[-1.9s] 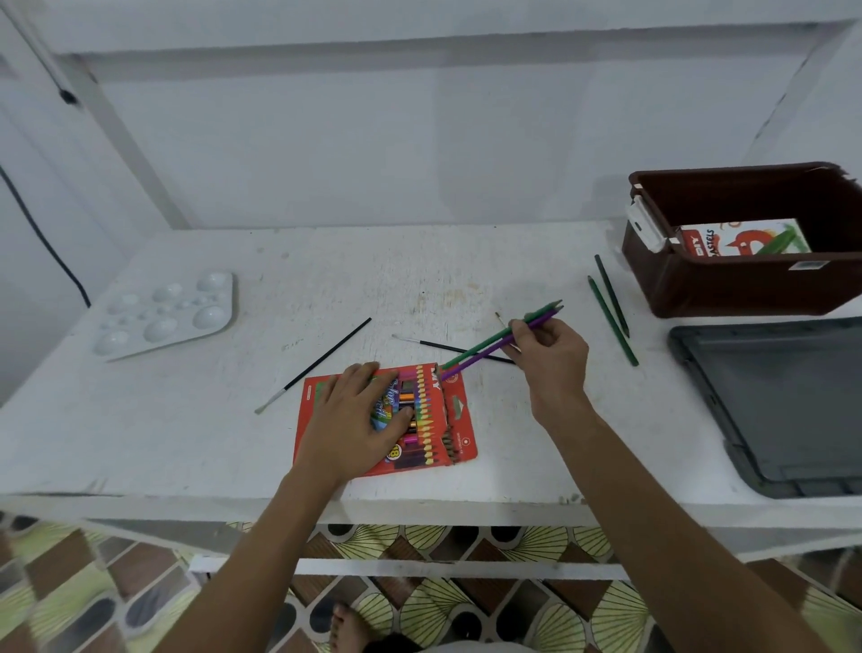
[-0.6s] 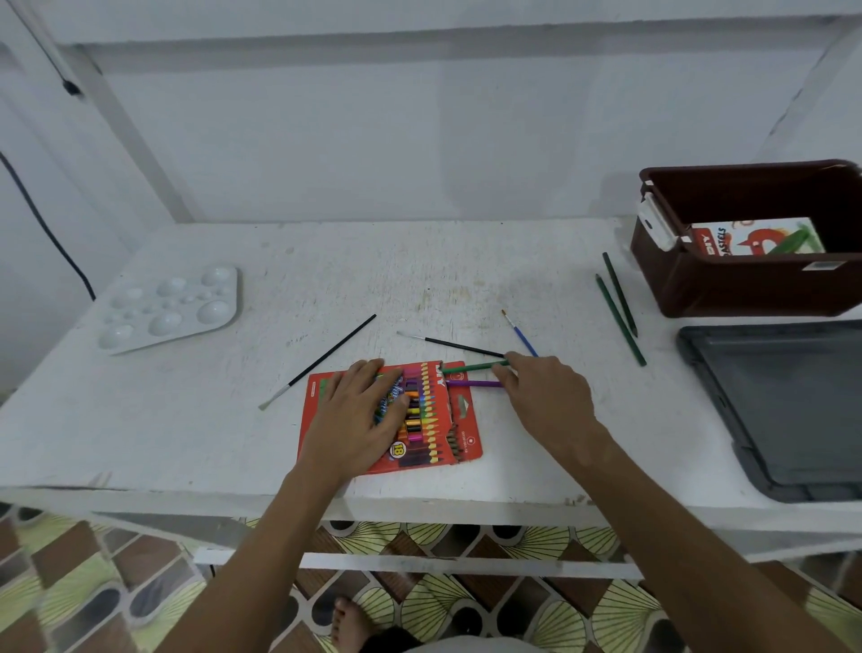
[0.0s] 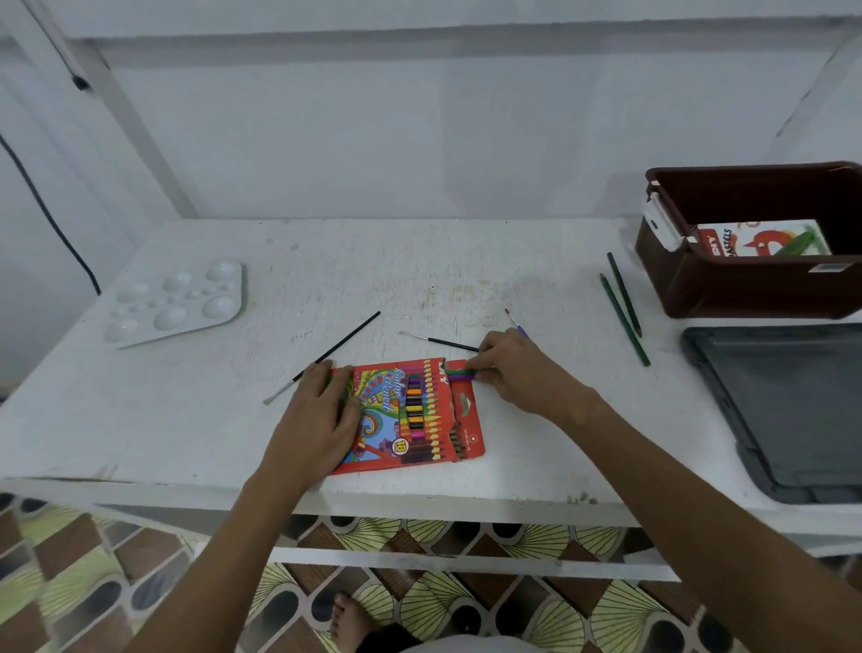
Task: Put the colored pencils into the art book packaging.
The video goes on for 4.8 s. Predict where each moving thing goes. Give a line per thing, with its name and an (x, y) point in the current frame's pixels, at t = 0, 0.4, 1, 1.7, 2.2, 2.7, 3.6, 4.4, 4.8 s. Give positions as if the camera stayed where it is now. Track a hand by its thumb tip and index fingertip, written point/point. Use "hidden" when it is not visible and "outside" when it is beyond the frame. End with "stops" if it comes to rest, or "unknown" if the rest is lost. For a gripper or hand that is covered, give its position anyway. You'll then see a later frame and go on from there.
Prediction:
green pencil: (625, 319) (625, 319) (625, 319) (625, 319) (625, 319) (628, 318) (594, 332) (586, 333) (532, 302)
dark green pencil: (625, 294) (625, 294) (625, 294) (625, 294) (625, 294) (623, 292) (657, 281) (595, 332) (541, 302)
right hand: (471, 372)/(460, 359) (460, 372)/(457, 353) (447, 375)/(444, 365) (452, 375)/(448, 365) (512, 340)/(512, 340) (634, 319)/(645, 321) (654, 223)/(664, 200) (553, 296)/(562, 296) (533, 245)/(536, 238)

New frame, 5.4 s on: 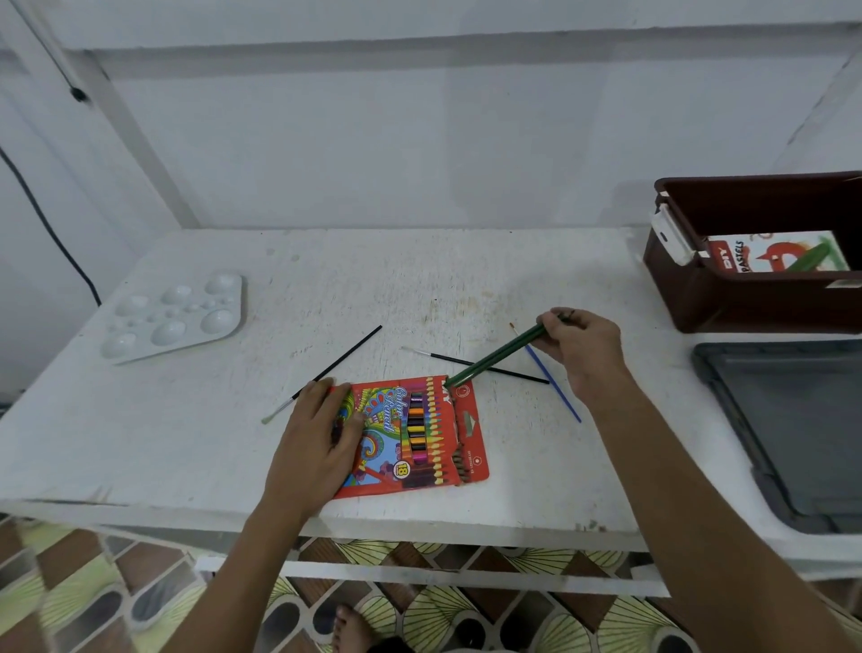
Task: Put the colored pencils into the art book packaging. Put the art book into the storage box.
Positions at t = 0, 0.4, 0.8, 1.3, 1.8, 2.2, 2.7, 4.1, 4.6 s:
green pencil: (501, 351) (499, 355) (492, 376) (454, 384) (458, 383) (453, 380) (451, 378) hidden hidden
dark green pencil: (504, 355) (502, 358) (492, 380) (453, 389) (456, 389) (450, 385) (448, 383) hidden hidden
red colored pencil package: (399, 436) (398, 436) (398, 436) (397, 437) (396, 435) (395, 435) (393, 435) (418, 456) (402, 399)
left hand: (359, 413)/(348, 383) (360, 412)/(347, 382) (359, 411)/(347, 382) (355, 412)/(345, 379) (355, 414)/(344, 381) (358, 415)/(345, 382) (354, 414)/(341, 380) (404, 453)/(362, 455) (376, 391)/(372, 370)
right hand: (542, 320)/(546, 316) (524, 333)/(539, 330) (507, 367)/(512, 348) (464, 380)/(454, 367) (477, 384)/(473, 364) (469, 376)/(462, 366) (475, 368)/(475, 360) (450, 429)/(476, 407) (449, 391)/(447, 369)

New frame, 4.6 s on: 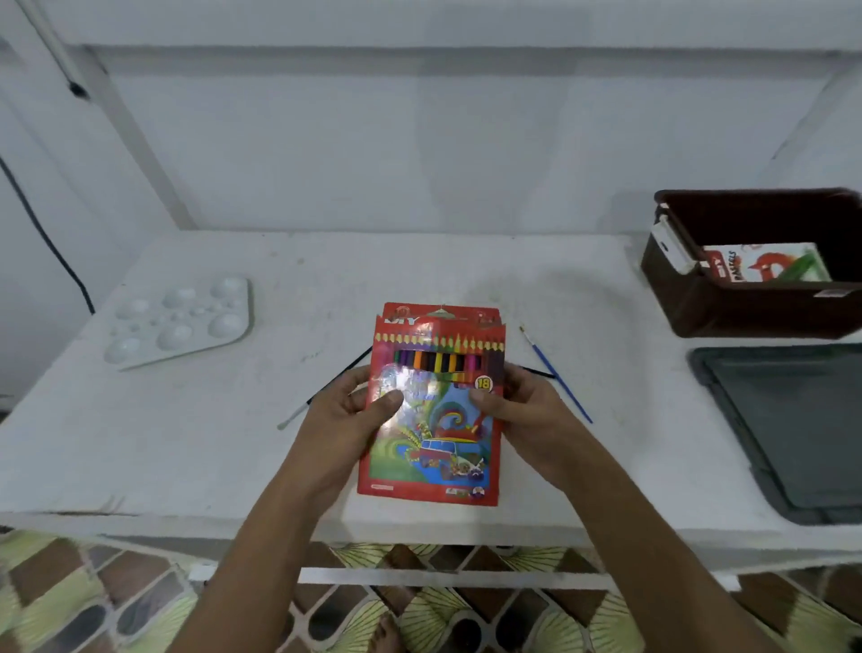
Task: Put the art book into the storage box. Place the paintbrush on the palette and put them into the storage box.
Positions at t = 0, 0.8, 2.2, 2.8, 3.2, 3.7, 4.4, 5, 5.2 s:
red colored pencil package: (434, 403) (697, 206) (796, 258) (765, 258) stops
white paint palette: (179, 320) (179, 320) (179, 320) (179, 320) (179, 320) (246, 289) (452, 422) stops
left hand: (400, 394)/(394, 374) (623, 191)/(623, 172) (726, 252)/(713, 233) (394, 263)/(379, 248) (122, 336)/(90, 330) (184, 302)/(182, 307) (389, 409)/(379, 397) (332, 390)/(319, 370) (320, 387)/(323, 380)
right hand: (472, 394)/(466, 372) (720, 211)/(705, 202) (807, 256)/(817, 226) (431, 262)/(427, 251) (235, 309)/(258, 285) (305, 298)/(314, 267) (519, 450)/(526, 409) (551, 379)/(559, 363) (553, 362)/(567, 383)

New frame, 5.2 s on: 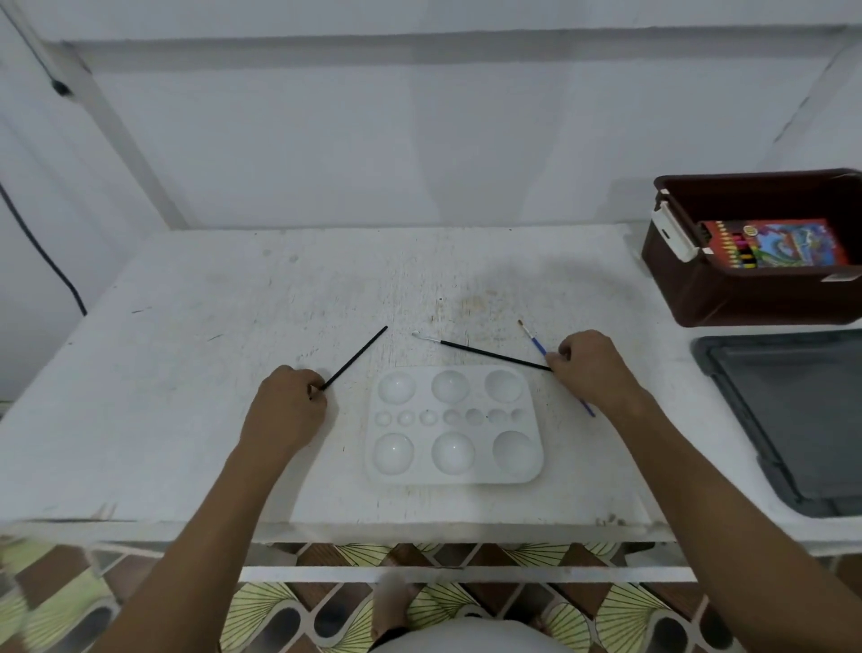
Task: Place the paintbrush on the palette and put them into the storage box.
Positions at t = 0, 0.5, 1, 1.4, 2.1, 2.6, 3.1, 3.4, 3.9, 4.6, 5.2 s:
white paint palette: (453, 423) (453, 423) (453, 423) (453, 423) (453, 423) (453, 423) (453, 423) (453, 423) (453, 423) (454, 423) (488, 369)
black flat paintbrush: (333, 378) (348, 376) (372, 353) (418, 370) (429, 421) (428, 412) (448, 420) (447, 421) (453, 424) (448, 427) (481, 374)
thin black paintbrush: (485, 353) (485, 353) (477, 346) (477, 342) (465, 397) (482, 413) (462, 414) (463, 416) (467, 421) (461, 421) (491, 364)
blue paintbrush: (555, 366) (506, 338) (478, 348) (477, 344) (460, 400) (482, 408) (466, 389) (465, 409) (466, 417) (457, 418) (489, 364)
left hand: (316, 388)/(320, 381) (314, 380)/(329, 379) (336, 351)/(346, 349) (383, 361)/(396, 359) (410, 408)/(408, 395) (418, 416)/(428, 408) (405, 424)/(411, 397) (417, 426)/(418, 385) (410, 424)/(418, 408) (395, 429)/(398, 401) (431, 366)/(439, 351)
right hand: (553, 356)/(568, 377) (494, 333)/(493, 336) (482, 343)/(482, 340) (482, 341)/(480, 341) (464, 392)/(451, 393) (478, 416)/(463, 400) (512, 411)/(496, 392) (513, 413)/(487, 407) (511, 421)/(501, 408) (524, 432)/(520, 400) (560, 381)/(553, 367)

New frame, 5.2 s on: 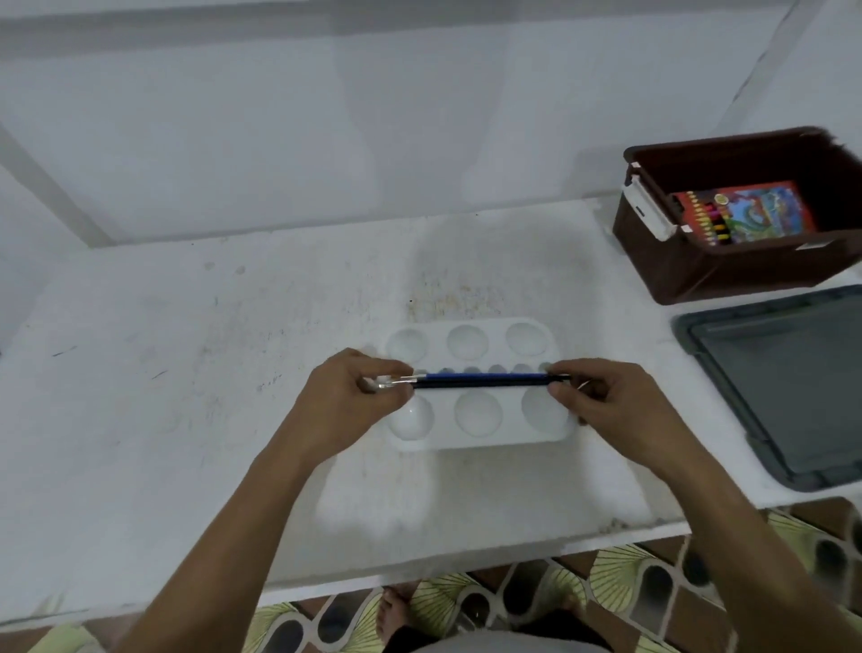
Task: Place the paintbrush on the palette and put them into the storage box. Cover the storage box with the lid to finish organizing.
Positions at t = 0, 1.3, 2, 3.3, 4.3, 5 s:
white paint palette: (474, 382) (750, 198) (747, 201) (787, 198) (787, 198) hidden
black flat paintbrush: (466, 384) (754, 200) (751, 209) hidden hidden hidden
thin black paintbrush: (478, 380) (761, 195) (756, 203) hidden hidden hidden
blue paintbrush: (474, 376) (758, 194) (756, 200) hidden hidden hidden
gray plastic lid: (795, 381) (795, 381) (795, 381) (780, 379) outside (753, 187)
left hand: (412, 386)/(418, 370) (708, 197)/(698, 193) (714, 202)/(703, 184) (765, 378)/(698, 371) (833, 14)/outside (709, 197)/(688, 194)
right hand: (551, 386)/(543, 371) (830, 186)/(808, 184) (813, 189)/(797, 179) outside outside outside

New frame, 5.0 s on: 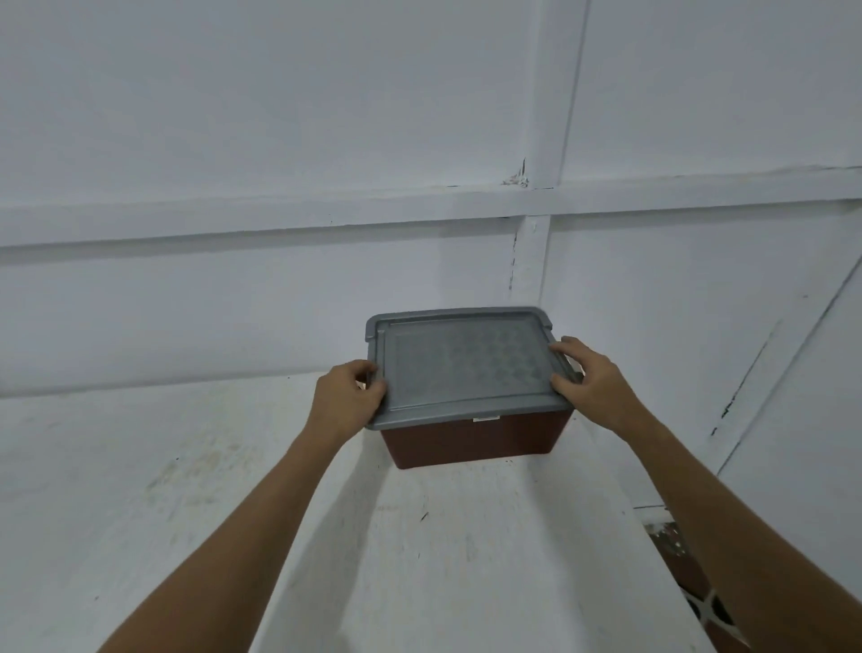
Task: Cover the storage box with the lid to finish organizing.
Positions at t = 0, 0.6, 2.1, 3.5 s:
gray plastic lid: (470, 364) (471, 366) (357, 381) (163, 351)
brown storage box: (474, 403) (474, 403) (355, 419) (153, 390)
left hand: (380, 377)/(379, 372) (382, 374)/(371, 365) (285, 398)/(273, 390) (97, 401)/(79, 375)
right hand: (553, 376)/(549, 346) (556, 360)/(557, 344) (408, 394)/(439, 366) (190, 384)/(240, 356)

